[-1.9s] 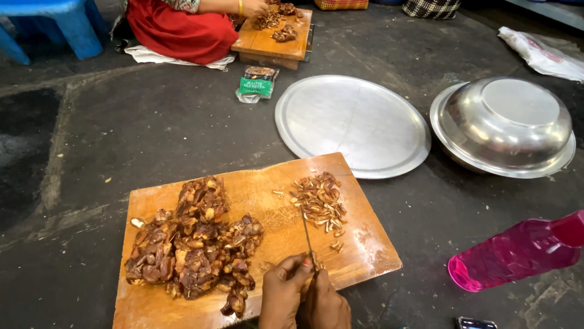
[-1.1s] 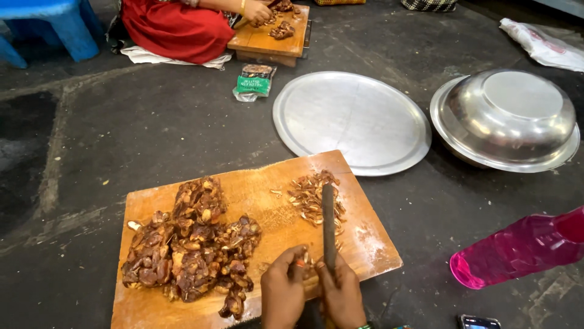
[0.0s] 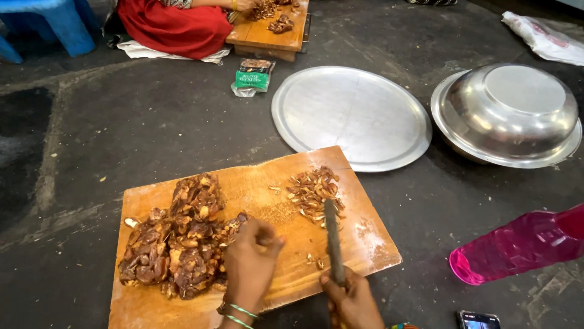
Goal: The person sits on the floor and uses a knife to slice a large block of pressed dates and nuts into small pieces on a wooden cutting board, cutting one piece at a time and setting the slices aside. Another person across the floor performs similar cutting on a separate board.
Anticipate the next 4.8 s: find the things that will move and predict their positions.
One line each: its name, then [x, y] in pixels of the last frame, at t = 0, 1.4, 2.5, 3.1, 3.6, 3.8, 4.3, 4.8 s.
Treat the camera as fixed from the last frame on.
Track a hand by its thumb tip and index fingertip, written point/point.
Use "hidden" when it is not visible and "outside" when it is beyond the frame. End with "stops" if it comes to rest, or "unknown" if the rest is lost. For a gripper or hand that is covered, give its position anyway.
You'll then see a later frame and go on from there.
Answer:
kitchen knife with yellow handle: [337, 265] [306, 265] [308, 257] [298, 263] [298, 266] [296, 266] [301, 259] [301, 261]
small date and nut piece: hidden [294, 253] [304, 272] [289, 263] [295, 262] [296, 265] [304, 264] [288, 258]
left hand: [287, 241]/[278, 239] [297, 253]/[297, 243] [302, 271]/[309, 275] [289, 254]/[293, 249] [288, 263]/[294, 260] [287, 266]/[291, 262] [300, 273]/[307, 267] [289, 252]/[289, 249]
right hand: [322, 278]/[323, 281] [308, 282]/[309, 283] [309, 275]/[314, 272] [301, 280]/[303, 281] [304, 281]/[305, 277] [305, 286]/[306, 275] [306, 276]/[310, 265] [304, 276]/[307, 272]

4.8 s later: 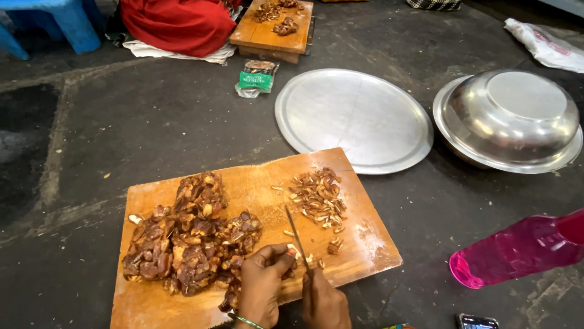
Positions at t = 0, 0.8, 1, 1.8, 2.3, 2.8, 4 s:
kitchen knife with yellow handle: [305, 261] [299, 263] [299, 262] [324, 248] [323, 254] [358, 252] [373, 256]
left hand: [293, 253]/[293, 250] [294, 264]/[296, 261] [294, 267]/[296, 261] [300, 268]/[299, 258] [300, 253]/[302, 250] [303, 256]/[292, 251] [308, 190]/[293, 174]
right hand: [307, 277]/[310, 273] [304, 280]/[308, 277] [304, 281]/[311, 268] [319, 265]/[326, 262] [314, 268]/[311, 277] [345, 257]/[340, 266] [361, 257]/[355, 265]

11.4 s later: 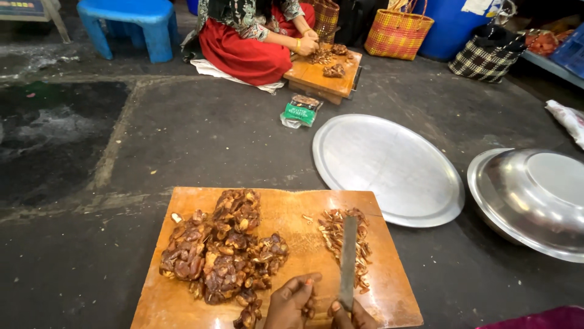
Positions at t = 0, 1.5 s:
kitchen knife with yellow handle: [347, 288] [399, 308]
small date and nut piece: [309, 302] [322, 296]
left hand: [312, 286]/[319, 280] [332, 309]/[315, 285]
right hand: [335, 305]/[335, 308] [381, 312]/[379, 316]

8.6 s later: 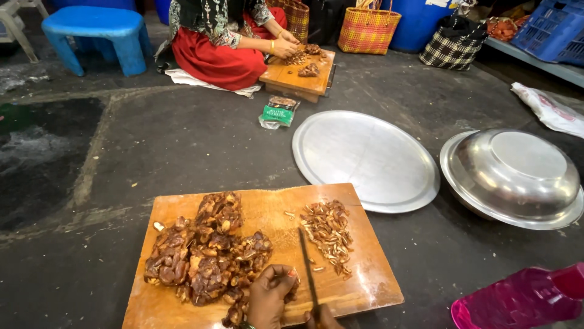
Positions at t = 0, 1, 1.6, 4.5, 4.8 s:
small date and nut piece: [292, 287] [309, 306] [300, 291] stops
left hand: [293, 273]/[292, 272] [310, 293]/[312, 291] [298, 277]/[303, 271] [292, 282]/[279, 265] [291, 287]/[282, 271]
right hand: [305, 312]/[313, 314] [320, 306]/[324, 304] [309, 312]/[317, 314] unknown

